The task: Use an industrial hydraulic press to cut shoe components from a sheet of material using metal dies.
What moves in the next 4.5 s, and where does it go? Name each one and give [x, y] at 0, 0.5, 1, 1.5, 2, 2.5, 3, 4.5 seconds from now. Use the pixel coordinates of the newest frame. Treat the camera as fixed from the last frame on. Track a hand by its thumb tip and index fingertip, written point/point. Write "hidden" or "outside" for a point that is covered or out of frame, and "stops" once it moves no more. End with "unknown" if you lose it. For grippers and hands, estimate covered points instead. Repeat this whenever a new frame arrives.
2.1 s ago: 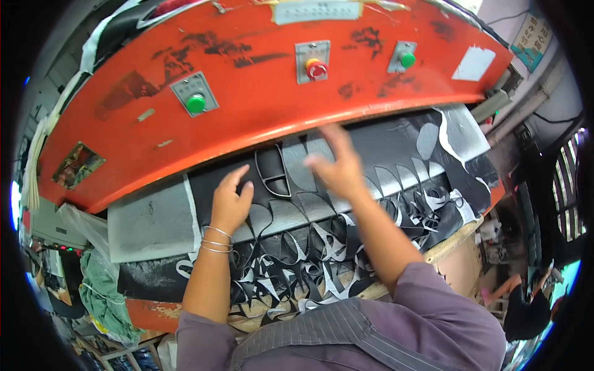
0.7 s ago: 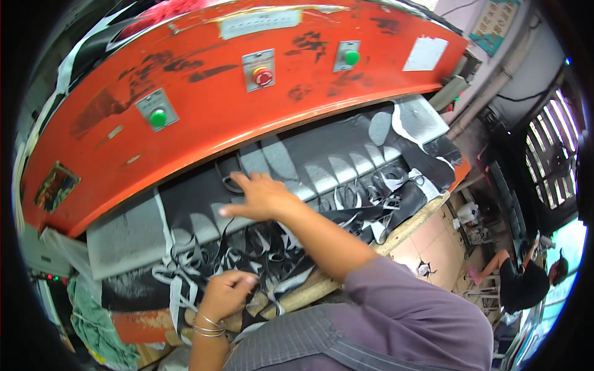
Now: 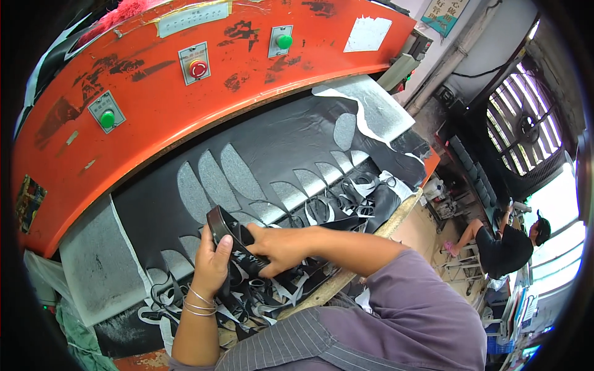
curved metal cutting die: [236, 241] [275, 164] [287, 164] [294, 162] [291, 162] [289, 161] [286, 161] [176, 212]
stack of cut shoe pieces: hidden [249, 217] [259, 214] [183, 228] [212, 292] [296, 309] [270, 266] [188, 256]
sliding press table with cutting board and wooden handle: [255, 213] [255, 213] [255, 213] [255, 213] [255, 213] [256, 215] [249, 226] [249, 226]
left hand: [227, 234]/[223, 221] [260, 202]/[236, 190] [272, 201]/[245, 180] [162, 205]/[169, 209] [232, 287]/[212, 279] [310, 303]/[297, 303] [262, 250]/[265, 249] [185, 241]/[179, 232]
right hand: [268, 274]/[244, 254] [301, 165]/[279, 137] [312, 164]/[305, 136] [328, 127]/[333, 99] [342, 232]/[345, 218] [339, 273]/[334, 269] [292, 179]/[284, 151] [203, 243]/[199, 200]

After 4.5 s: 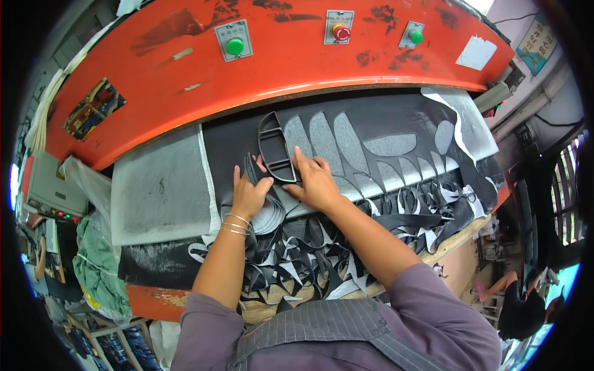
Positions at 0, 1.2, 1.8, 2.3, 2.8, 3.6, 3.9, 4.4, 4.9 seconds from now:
curved metal cutting die: [276, 148] hidden [278, 186] [277, 150] [243, 157] [245, 177] stops
stack of cut shoe pieces: [262, 197] [281, 270] [306, 304] [237, 223] [230, 209] [210, 190] [258, 136] [279, 307] [265, 304]
sliding press table with cutting board and wooden handle: [311, 204] [311, 204] [297, 199] [302, 207] [302, 207] [302, 207] [302, 207] [308, 206] [293, 212]
left hand: [265, 181]/[261, 172] [289, 283]/[271, 267] [309, 311]/[292, 302] [241, 209]/[231, 185] [233, 193]/[233, 182] [222, 178]/[217, 168] [257, 147]/[242, 131] [282, 319]/[268, 308] [269, 309]/[259, 294]
right hand: [284, 188]/[296, 146] [364, 256]/[366, 221] [329, 309]/[324, 295] [287, 171]/[301, 172] [255, 199]/[258, 185] [296, 158]/[316, 115] [481, 73]/[495, 77] [302, 319]/[297, 302] [295, 300]/[289, 272]

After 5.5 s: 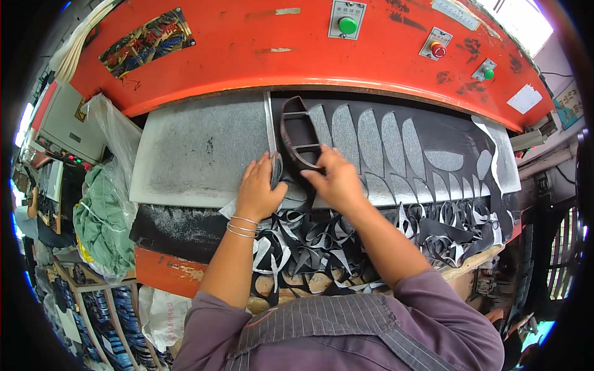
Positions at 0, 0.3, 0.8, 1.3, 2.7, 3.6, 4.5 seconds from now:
curved metal cutting die: [300, 135] [292, 136] [286, 136] [289, 152] [289, 152] [277, 222] hidden
stack of cut shoe pieces: [278, 176] [276, 176] [267, 175] [250, 172] [316, 296] [263, 226] [260, 362]
black leather sheet: [385, 162] [385, 162] [385, 162] [385, 162] [385, 162] [385, 162] [373, 145]
sliding press table with cutting board and wooden handle: [329, 199] [329, 199] [329, 199] [329, 199] [331, 196] [350, 186] [350, 186]
left hand: [281, 183]/[271, 156] [281, 181]/[268, 153] [273, 181]/[262, 151] [263, 169]/[256, 147] [313, 306]/[300, 295] [265, 205]/[284, 201] outside
right hand: [307, 172]/[322, 163] [294, 176]/[306, 167] [291, 179]/[300, 169] [311, 167]/[329, 133] [328, 299]/[329, 286] [302, 266]/[285, 233] [478, 158]/[478, 149]

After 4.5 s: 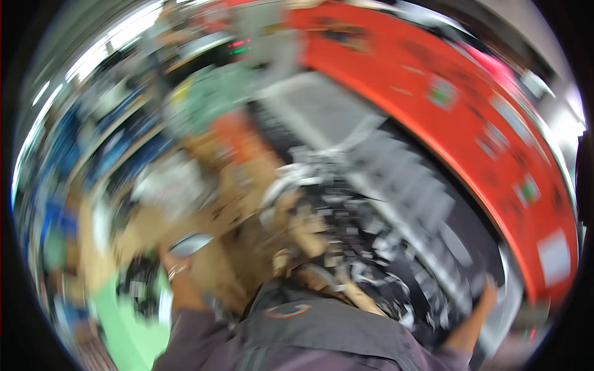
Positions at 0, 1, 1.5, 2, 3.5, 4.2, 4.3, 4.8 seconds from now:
black leather sheet: [413, 209] [415, 201] [421, 213] [421, 229] [414, 210] stops
left hand: [169, 245]/[170, 245] [326, 142]/[317, 132] [305, 136]/[301, 135] [279, 152]/[278, 148] [353, 188]/[366, 169] [345, 157]/[350, 135] stops
right hand: [479, 272]/[485, 266] [479, 286]/[484, 286] [478, 299]/[482, 292] [458, 333]/[465, 328] [337, 227]/[347, 222] [388, 154]/[385, 152] [379, 155]/[380, 143] [360, 163]/[374, 150]

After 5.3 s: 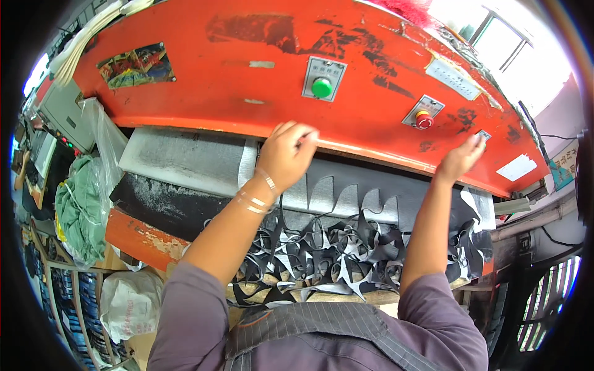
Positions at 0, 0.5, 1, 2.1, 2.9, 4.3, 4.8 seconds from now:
curved metal cutting die: [272, 150] [270, 154] [267, 160] [298, 143] hidden [300, 149] [323, 148]
left hand: [309, 138]/[308, 132] [295, 256]/[283, 258] [289, 285]/[280, 282] [279, 174]/[281, 163] [345, 106]/[337, 111] [288, 199]/[284, 189] [307, 174]/[311, 163]
right hand: [473, 137]/[478, 135] [348, 276]/[354, 249] [309, 297]/[308, 286] [305, 181]/[311, 155] [502, 141]/[508, 147] [290, 162]/[308, 149] [329, 179]/[340, 154]

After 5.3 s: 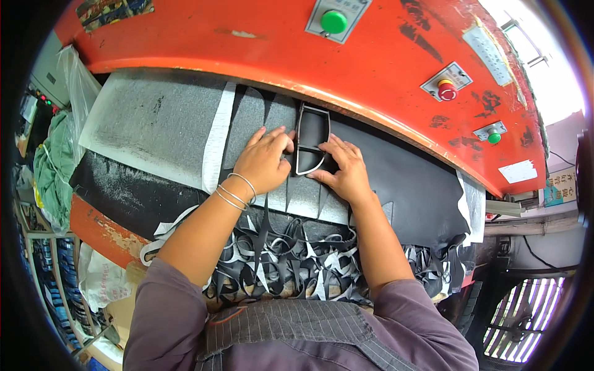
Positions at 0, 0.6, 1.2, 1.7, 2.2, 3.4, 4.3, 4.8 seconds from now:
curved metal cutting die: [312, 139] hidden hidden [309, 145] [345, 131] [346, 181] [346, 181] [344, 137]
sliding press table with cutting board and wooden handle: [283, 204] [283, 204] [287, 210] [301, 206] [301, 206] [301, 206] [311, 204] [323, 209]
left hand: [279, 159]/[284, 148] [345, 140]/[318, 149] [269, 289]/[261, 287] [288, 225]/[281, 216] [298, 158]/[298, 146] [354, 78]/[330, 87] [297, 297]/[282, 296] [310, 201]/[303, 190]
right hand: [309, 176]/[321, 145] [503, 172]/[518, 177] [286, 298]/[294, 291] [287, 162]/[322, 143] [318, 146]/[338, 130] [513, 154]/[521, 161] [315, 310]/[316, 294] [318, 146]/[333, 126]

